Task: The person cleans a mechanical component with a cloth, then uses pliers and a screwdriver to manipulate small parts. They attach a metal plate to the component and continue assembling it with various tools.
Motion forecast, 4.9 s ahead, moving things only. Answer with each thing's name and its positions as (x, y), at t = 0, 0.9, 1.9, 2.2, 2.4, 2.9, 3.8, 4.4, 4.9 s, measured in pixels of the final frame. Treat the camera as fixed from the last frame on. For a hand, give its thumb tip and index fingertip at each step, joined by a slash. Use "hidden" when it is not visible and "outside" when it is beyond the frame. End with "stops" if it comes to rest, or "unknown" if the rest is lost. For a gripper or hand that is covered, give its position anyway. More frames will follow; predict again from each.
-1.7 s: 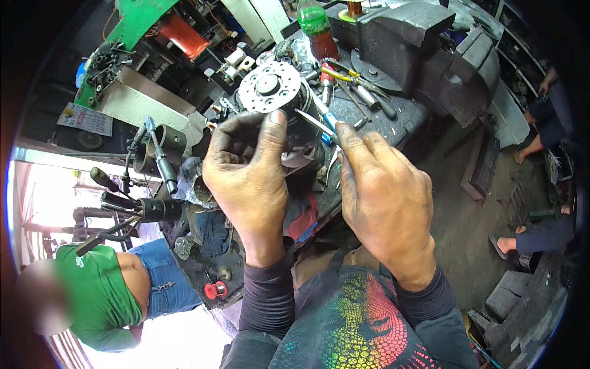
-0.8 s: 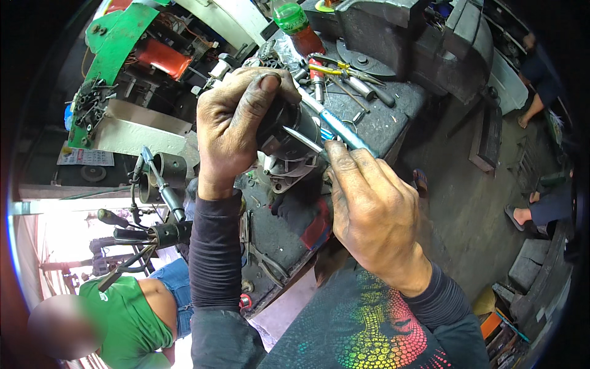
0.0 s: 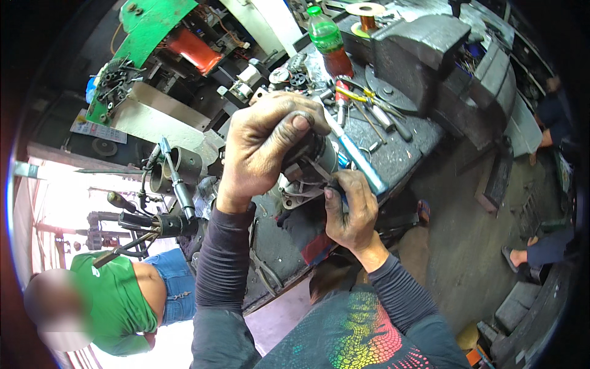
blue-handled flat screwdriver: (330, 181) (331, 184) (331, 186) (334, 191) (335, 194) (338, 196) (335, 192) (347, 202) hidden
round perforated metal brush plate: (297, 137) (286, 137) (297, 139) (303, 144) (305, 151) (296, 140) (295, 135) (300, 144) (306, 153)
left hand: (310, 117)/(319, 126) (293, 183)/(273, 175) (298, 110)/(310, 115) (326, 140)/(322, 136) (326, 147)/(327, 144) (293, 192)/(263, 171) (302, 182)/(282, 179) (319, 191)/(304, 105) (323, 191)/(318, 118)
right hand: (327, 188)/(334, 174) (324, 193)/(332, 174) (325, 196)/(331, 179) (330, 200)/(336, 182) (329, 203)/(336, 184) (331, 203)/(338, 184) (328, 202)/(335, 183) (336, 208)/(342, 191) (341, 218)/(346, 205)

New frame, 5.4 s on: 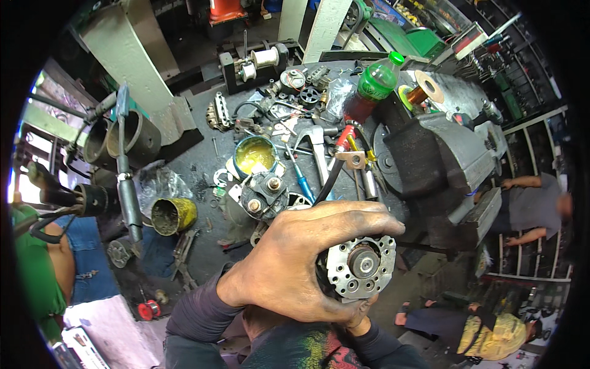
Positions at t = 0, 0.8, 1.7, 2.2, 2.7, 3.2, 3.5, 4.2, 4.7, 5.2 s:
blue-handled flat screwdriver: hidden hidden (380, 293) (391, 259) (390, 278) (380, 278) (375, 278) (364, 278) (356, 288) (360, 291)
round perforated metal brush plate: (361, 265) (361, 262) (343, 257) (344, 268) (341, 271) (345, 267) (336, 262) (340, 229) (350, 234) (363, 224)
left hand: (355, 298)/(391, 229) (359, 312)/(388, 196) (359, 310)/(346, 197) (341, 294)/(330, 230) (332, 277)/(336, 232) (371, 250)/(366, 222) (372, 232)/(363, 218) (336, 276)/(320, 267) (311, 273)/(299, 248) (411, 232)/(405, 196)
right hand: (346, 298)/(332, 277) (336, 300)/(344, 283) (360, 297)/(372, 275) (346, 297)/(355, 229) (336, 313)/(355, 243) (319, 278)/(347, 211) (323, 277)/(330, 201) (363, 291)/(368, 254) (355, 300)/(367, 279) (356, 303)/(374, 292)

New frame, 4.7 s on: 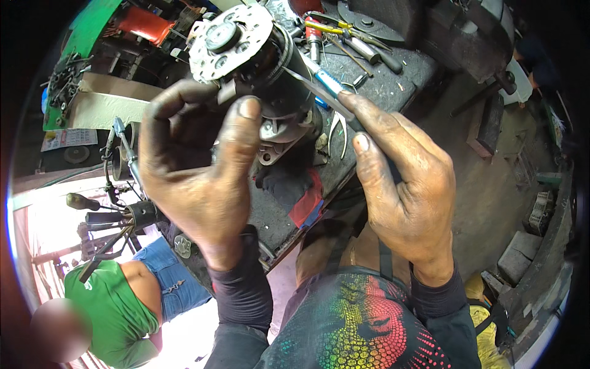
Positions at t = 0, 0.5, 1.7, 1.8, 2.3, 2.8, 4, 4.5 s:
blue-handled flat screwdriver: (348, 117) (325, 99) (312, 113) (312, 112) (303, 100) (307, 98) (300, 101) (331, 65)
round perforated metal brush plate: (230, 42) (232, 26) (252, 49) (257, 53) (232, 37) (225, 43) (226, 43) (236, 25)
left hand: (231, 106)/(194, 88) outside outside outside outside (260, 99)/(219, 90) (244, 84)/(223, 87) (278, 51)/outside
right hand: (363, 139)/(353, 96) (356, 134)/(349, 91) (310, 125)/(310, 91) (310, 125)/(309, 89) (304, 118)/(302, 82) (305, 119)/(304, 81) (304, 119)/(300, 84) (327, 81)/(325, 55)

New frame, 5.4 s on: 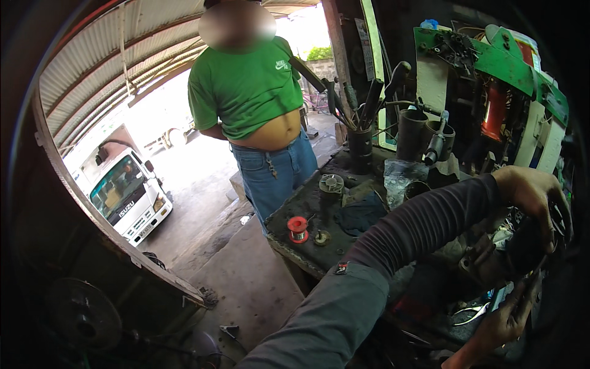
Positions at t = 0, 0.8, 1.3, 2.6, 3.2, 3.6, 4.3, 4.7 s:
blue-handled flat screwdriver: (525, 288) (513, 278) (515, 266) (528, 262) (528, 261) (519, 314) (502, 309) (502, 309)
round perforated metal brush plate: (556, 221) (548, 217) (548, 218) (549, 218) (548, 218) (545, 216) (539, 224) (534, 235)
left hand: (544, 257)/(561, 236) (535, 257)/(551, 228) (534, 254)/(549, 226) (539, 253)/(551, 224) (538, 254)/(549, 225) (535, 255)/(550, 226) (532, 250)/(541, 195) (513, 259)/(539, 208)
right hand: (522, 288)/(534, 275) (501, 284)/(530, 264) (498, 290)/(527, 267) (510, 305)/(535, 271) (514, 297)/(537, 264) (515, 321)/(537, 291) (519, 288)/(535, 268) (522, 266)/(552, 215)

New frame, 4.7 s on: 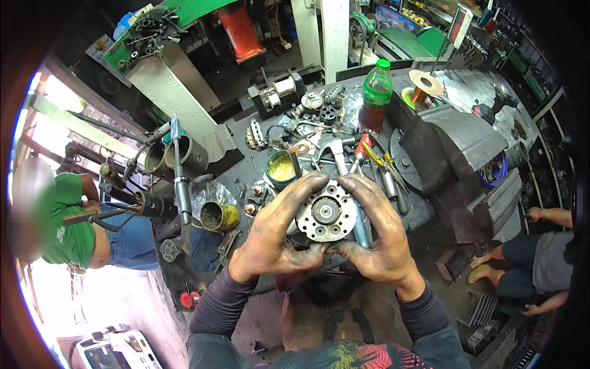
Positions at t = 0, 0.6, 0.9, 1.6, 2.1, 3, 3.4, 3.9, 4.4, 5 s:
round perforated metal brush plate: (326, 213) (325, 207) (328, 203) (327, 218) (328, 228) (329, 233) (328, 216) (341, 209) (317, 175) (325, 192)
left hand: (318, 244)/(319, 176) (326, 264)/(313, 160) (324, 176)/(343, 170) (341, 270)/(313, 178) (344, 277)/(319, 188) (347, 281)/(323, 195) (315, 217)/(315, 177) (319, 202)/(328, 183) (290, 167)/(300, 153) (346, 182)/(343, 165)
right hand: (329, 250)/(343, 178) (325, 247)/(348, 175) (317, 236)/(345, 181) (346, 242)/(341, 176) (340, 254)/(341, 187) (338, 256)/(337, 190) (332, 248)/(341, 178) (329, 244)/(349, 178) (317, 217)/(332, 152) (388, 144)/(388, 130)

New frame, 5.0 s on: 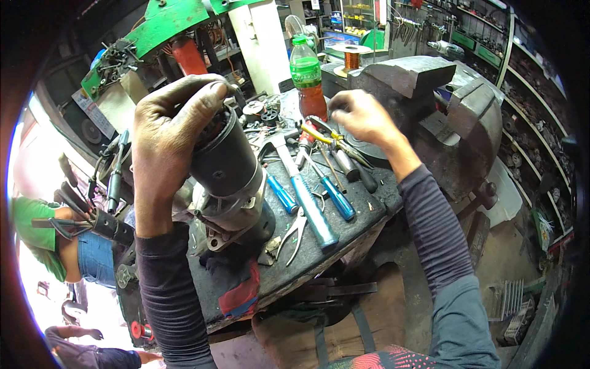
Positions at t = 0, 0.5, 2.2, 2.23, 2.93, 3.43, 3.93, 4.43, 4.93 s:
round perforated metal brush plate: (210, 115) (202, 107) (203, 116) (203, 115) (203, 114) (203, 114) (201, 116) (199, 105) (205, 112)
yellow-handled long-nose pliers: (336, 141) (322, 92) (248, 215) (250, 213) (247, 207) (248, 207) (246, 209) (346, 171) (322, 166)
left hand: (221, 86)/(229, 86) (176, 90)/(190, 65) (234, 90)/(238, 87) (233, 91)/(238, 88) (226, 88)/(233, 82) (229, 90)/(237, 87) (221, 87)/(231, 82) (204, 60)/(228, 68) (240, 61)/(241, 87)
right hand: (328, 115)/(326, 105) (317, 108)/(322, 85) (293, 236)/(250, 243) (298, 232)/(254, 242) (294, 242)/(262, 244) (308, 222)/(273, 246) (304, 249)/(265, 236) (346, 194)/(346, 184) (198, 187)/(229, 116)

